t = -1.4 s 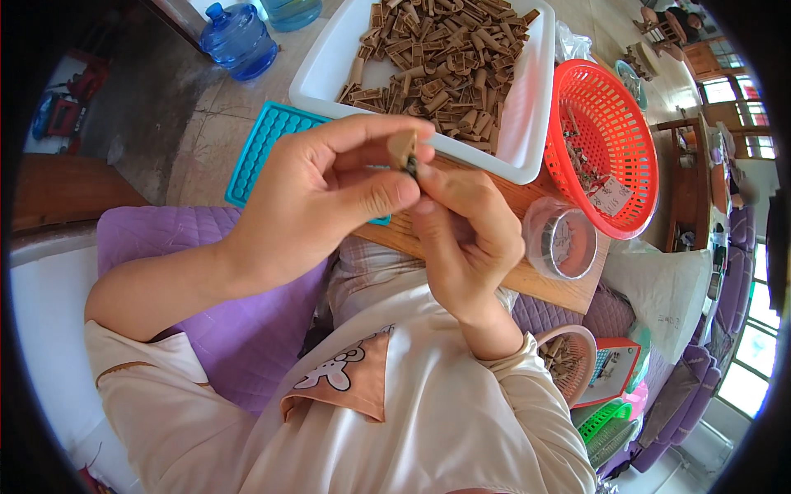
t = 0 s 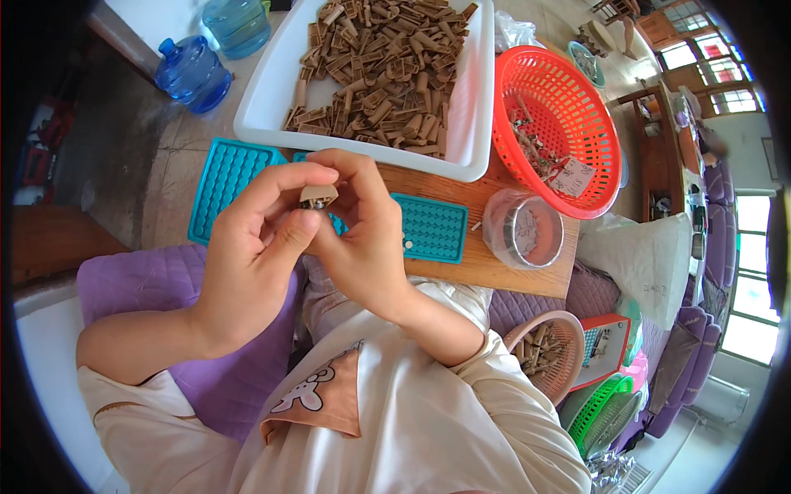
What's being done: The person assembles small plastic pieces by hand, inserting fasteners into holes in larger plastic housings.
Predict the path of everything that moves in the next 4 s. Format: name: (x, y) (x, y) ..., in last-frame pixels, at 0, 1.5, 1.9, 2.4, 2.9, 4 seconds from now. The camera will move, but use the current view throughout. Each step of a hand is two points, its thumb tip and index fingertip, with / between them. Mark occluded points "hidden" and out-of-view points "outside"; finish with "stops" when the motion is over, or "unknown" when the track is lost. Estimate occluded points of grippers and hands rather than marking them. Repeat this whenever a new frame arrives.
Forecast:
brown plastic housing half: (318, 195) (341, 215) (345, 212) (348, 218) (329, 240) (329, 243)
small circuit module with wire: (314, 204) (337, 204) (343, 215) (344, 217) (329, 237) (325, 244)
silver button battery: hidden (408, 221) (352, 223) hidden hidden hidden
left hand: (315, 217)/(327, 179) (349, 230)/(355, 183) (351, 239)/(355, 195) (342, 235)/(362, 213) (335, 245)/(344, 224) (329, 258)/(343, 237)
right hand: (308, 208)/(316, 162) (413, 226)/(424, 209) (357, 226)/(373, 219) (421, 240)/(420, 226) (404, 245)/(409, 233) (349, 274)/(352, 259)

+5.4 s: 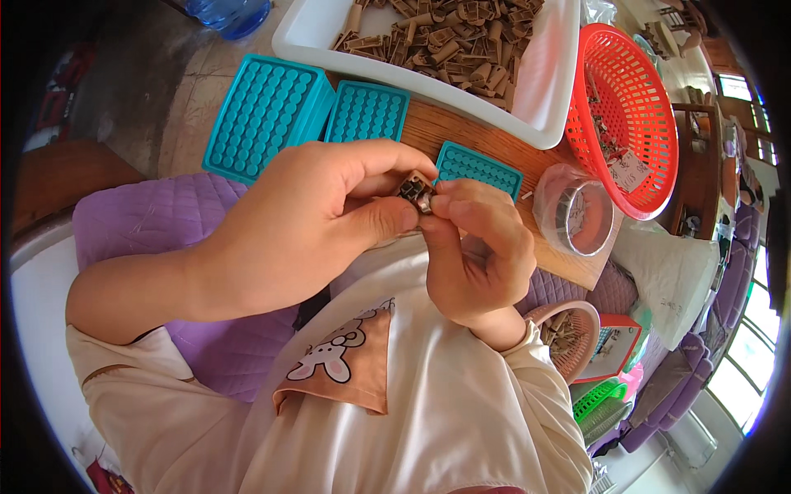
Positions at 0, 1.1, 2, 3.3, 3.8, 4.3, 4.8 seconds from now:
brown plastic housing half: (415, 190) (433, 236) (434, 235) (435, 212) (383, 203) (368, 174) (400, 159)
small circuit module with wire: (412, 190) (426, 235) (429, 235) (432, 212) (389, 190) hidden hidden
brown plastic housing cover: hidden hidden hidden outside (601, 170) (554, 216) (561, 202)
left hand: (411, 214)/(428, 179) (422, 256)/(444, 242) (435, 259)/(452, 233) (428, 242)/(460, 211) (397, 195)/(405, 180) (401, 162)/(393, 149) (417, 151)/(426, 143)
right hand: (429, 206)/(457, 206) (458, 7)/outside (383, 37)/(371, 17) outside (603, 186)/(590, 174) (556, 232)/(546, 213) (559, 219)/(553, 198)

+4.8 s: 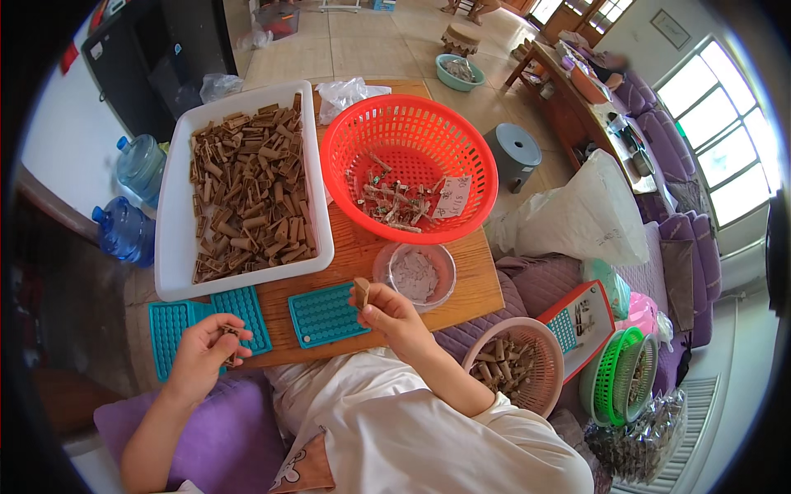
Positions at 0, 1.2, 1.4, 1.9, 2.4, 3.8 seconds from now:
brown plastic housing half: (231, 343) (351, 276) (344, 285) (325, 287) (326, 289) (345, 300)
small circuit module with wire: hidden (347, 269) (339, 280) (320, 283) hidden hidden
brown plastic housing cover: (361, 293) (438, 253) (412, 263) (368, 262) (337, 287) (348, 298)
left hand: (235, 335)/(241, 326) (340, 270)/(345, 250) (333, 285)/(331, 260) (321, 293)/(311, 263) (334, 303)/(319, 274) (350, 306)/(343, 292)
right hand: (365, 306)/(356, 294) (439, 271)/(432, 251) (411, 280)/(403, 259) (375, 284)/(364, 263) (345, 303)/(344, 281) (344, 319)/(340, 302)

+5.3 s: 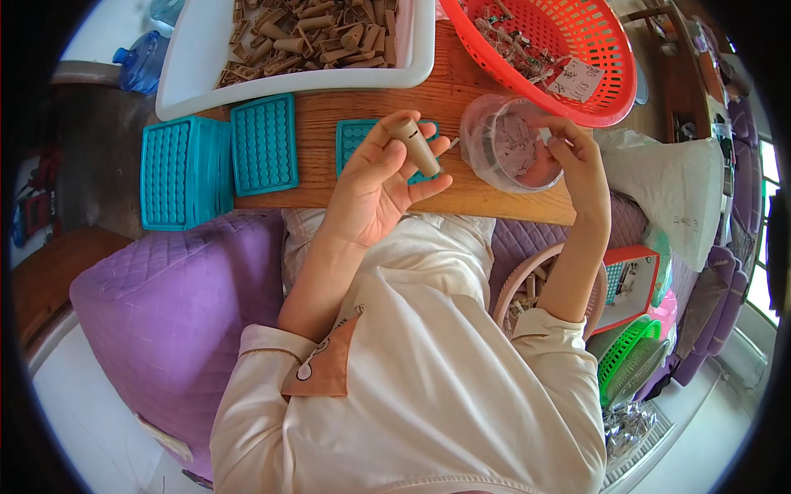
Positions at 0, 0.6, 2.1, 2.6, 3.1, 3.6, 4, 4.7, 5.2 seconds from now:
brown plastic housing half: (413, 147) (417, 155) (430, 178) (436, 179) (449, 183) hidden hidden hidden hidden
brown plastic housing cover: (419, 144) (424, 153) (436, 177) (441, 178) (454, 181) hidden hidden hidden hidden
small white plastic fastener: (544, 135) (531, 136) (446, 160) (452, 158) hidden hidden hidden hidden hidden
left hand: (396, 138)/(415, 115) (388, 138)/(418, 128) (426, 163)/(438, 142) (432, 171)/(445, 145) (450, 203)/(461, 164) (416, 200)/(432, 169) (433, 244)/(391, 107) (422, 203)/(412, 132) (431, 183)/(430, 133)
right hand: (548, 143)/(539, 126) (533, 134)/(530, 131) (448, 161)/(450, 158) (454, 155)/(459, 156) (454, 199)/(465, 142) (584, 253)/(577, 218) (503, 10)/(502, 4) outside outside

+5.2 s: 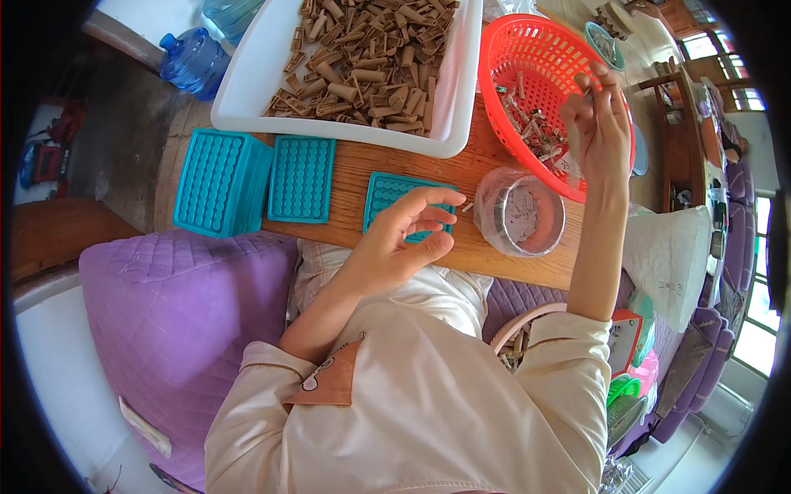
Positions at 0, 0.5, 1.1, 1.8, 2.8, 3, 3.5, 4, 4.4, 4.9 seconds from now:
small circuit module with wire: (586, 94) (468, 217) (453, 213) (451, 213) (471, 212) (451, 213) (486, 156) (458, 155) (464, 159) (448, 180)
brown plastic housing half: hidden hidden hidden hidden hidden hidden (441, 108) (444, 169) (444, 166) (436, 171)
left hand: (455, 242)/(458, 200) (467, 231)/(466, 204) (453, 227)/(441, 199) (450, 223)/(449, 202) (409, 125)/(397, 105) (352, 81)/(342, 70) (427, 96)/(426, 90) (454, 192)/(449, 163) (444, 177)/(443, 136) (439, 197)/(447, 149)
right hand: (606, 92)/(595, 67) (467, 232)/(476, 194) (464, 222)/(460, 188) (469, 228)/(455, 190) (474, 217)/(484, 198) (461, 216)/(469, 199) (480, 173)/(497, 155) (460, 166)/(471, 158) (470, 171)/(481, 164) (454, 193)/(465, 188)

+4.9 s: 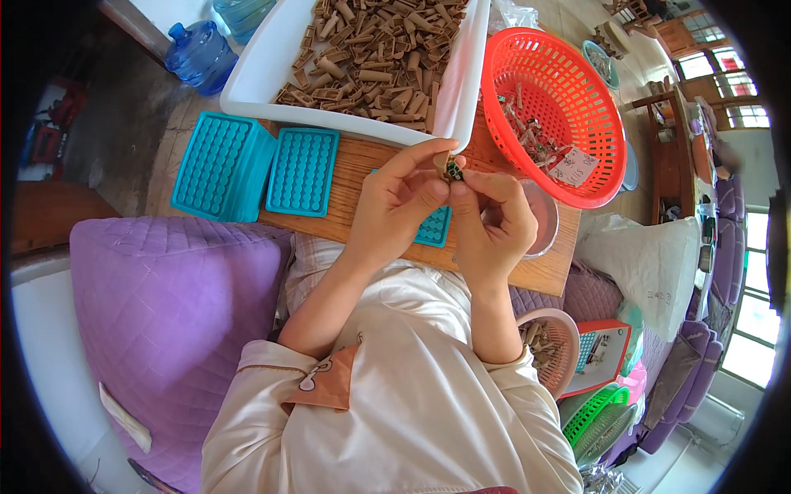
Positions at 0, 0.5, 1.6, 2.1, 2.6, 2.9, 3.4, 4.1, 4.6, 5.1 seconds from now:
silver button battery: (371, 220) (371, 220) (371, 220) (371, 220) (371, 220) (371, 220) (358, 195) (329, 205) (216, 261) (229, 254)
small circuit module with wire: (454, 170) (424, 164) (417, 182) (404, 198) (328, 174) (333, 188) (354, 198) (331, 210) (218, 261) (234, 255)
brown plastic housing half: (442, 162) (426, 171) (417, 180) (405, 196) (331, 180) (336, 195) (356, 205) (333, 217) (224, 264) (237, 257)
teal battery tray: (428, 222) (428, 222) (428, 222) (428, 222) (428, 222) (428, 222) (428, 222) (400, 200) (296, 164) (300, 173)
left hand: (446, 184)/(453, 142) (421, 169)/(429, 139) (415, 193)/(418, 165) (404, 205)/(404, 180) (330, 174)/(331, 156) (331, 188)/(334, 171) (356, 202)/(358, 180) (327, 209)/(337, 197) (206, 269)/(218, 235) (220, 258)/(231, 228)
right hand: (458, 184)/(470, 179) (447, 196)/(446, 164) (424, 195)/(428, 156) (409, 208)/(404, 176) (424, 198)/(426, 175) (385, 214)/(383, 196) (371, 199)/(375, 185) (414, 240)/(412, 173) (299, 191)/(313, 141) (297, 191)/(321, 148)

